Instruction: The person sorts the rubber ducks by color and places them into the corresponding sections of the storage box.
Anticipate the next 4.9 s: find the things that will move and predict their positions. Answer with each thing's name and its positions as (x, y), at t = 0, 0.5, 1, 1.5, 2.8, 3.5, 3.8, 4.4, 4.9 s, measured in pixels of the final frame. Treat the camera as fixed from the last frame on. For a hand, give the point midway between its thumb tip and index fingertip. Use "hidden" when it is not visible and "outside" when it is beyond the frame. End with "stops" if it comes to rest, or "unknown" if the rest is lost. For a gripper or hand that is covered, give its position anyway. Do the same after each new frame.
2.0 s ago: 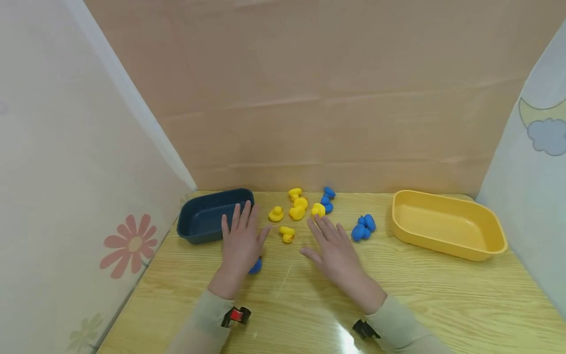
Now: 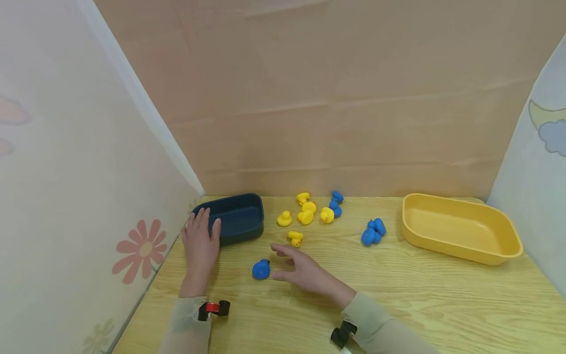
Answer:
blue rubber duck: (261, 269) (261, 269) (261, 269) (261, 269) (262, 270) (262, 244) (261, 232) (256, 221) (251, 230)
left hand: (214, 216) (197, 220) (189, 225) (188, 227) (191, 225) stops
right hand: (274, 261) (269, 264) (265, 266) (263, 268) (265, 270) (266, 246) (264, 235) (259, 223) (258, 220)

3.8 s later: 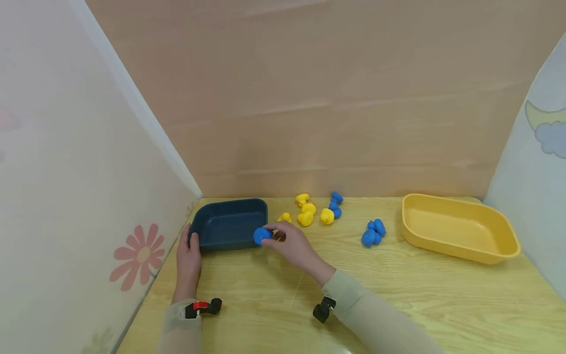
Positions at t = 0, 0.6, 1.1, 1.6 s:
blue rubber duck: (263, 236) (257, 225) (252, 233) (252, 233)
right hand: (266, 238) (260, 226) (258, 223) (279, 223)

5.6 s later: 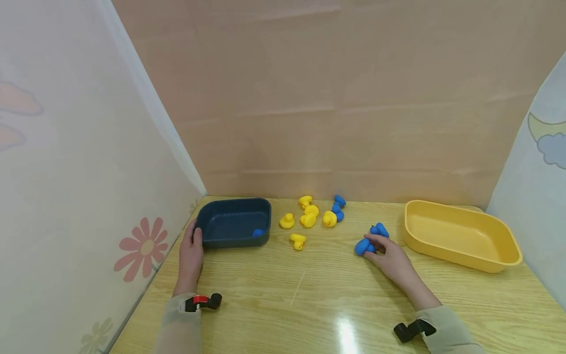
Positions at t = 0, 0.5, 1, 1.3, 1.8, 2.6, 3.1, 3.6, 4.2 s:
blue rubber duck: (363, 247) (354, 244) (323, 234) (306, 230) (285, 226) (265, 223) (262, 225) (260, 223) (257, 215)
right hand: (371, 247) (361, 243) (329, 233) (312, 229) (290, 226) (270, 223) (266, 226) (267, 226) (278, 224)

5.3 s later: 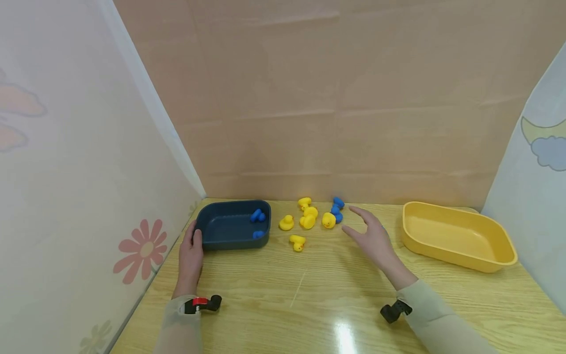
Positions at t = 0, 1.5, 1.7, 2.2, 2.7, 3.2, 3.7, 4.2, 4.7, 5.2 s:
blue rubber duck: hidden (377, 232) (377, 232) (373, 233) (370, 233) (352, 224) (319, 213) (294, 214) (274, 217) (269, 220)
right hand: (353, 219) (380, 233) (381, 234) (381, 233) (377, 233) (359, 224) (326, 215) (299, 216) (279, 221) (273, 222)

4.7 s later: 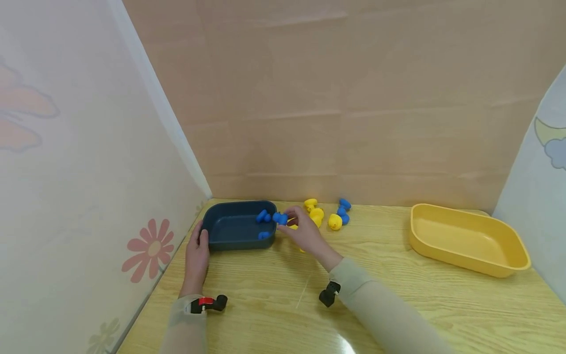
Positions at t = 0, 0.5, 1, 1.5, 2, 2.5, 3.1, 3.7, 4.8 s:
blue rubber duck: (280, 218) (275, 221) (268, 223) stops
blue rubber duck: (343, 216) (343, 216) (343, 216) (343, 216) (343, 216) (343, 216) (344, 214) (348, 213) (356, 214)
right hand: (285, 222) (279, 223) (280, 223) (299, 219) (333, 210) (348, 210) (342, 212) (347, 212) (364, 216)

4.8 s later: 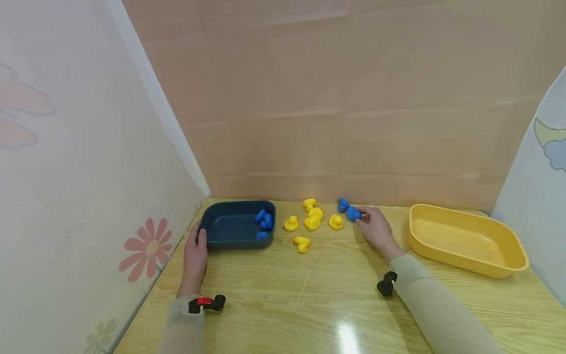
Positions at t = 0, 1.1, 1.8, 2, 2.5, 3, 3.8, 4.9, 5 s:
blue rubber duck: (354, 214) (345, 210) (309, 204) (296, 206) (270, 216) (263, 219) (236, 235) stops
right hand: (362, 216) (355, 212) (318, 207) (305, 209) (278, 218) (270, 222) (298, 214) (348, 199) (349, 200)

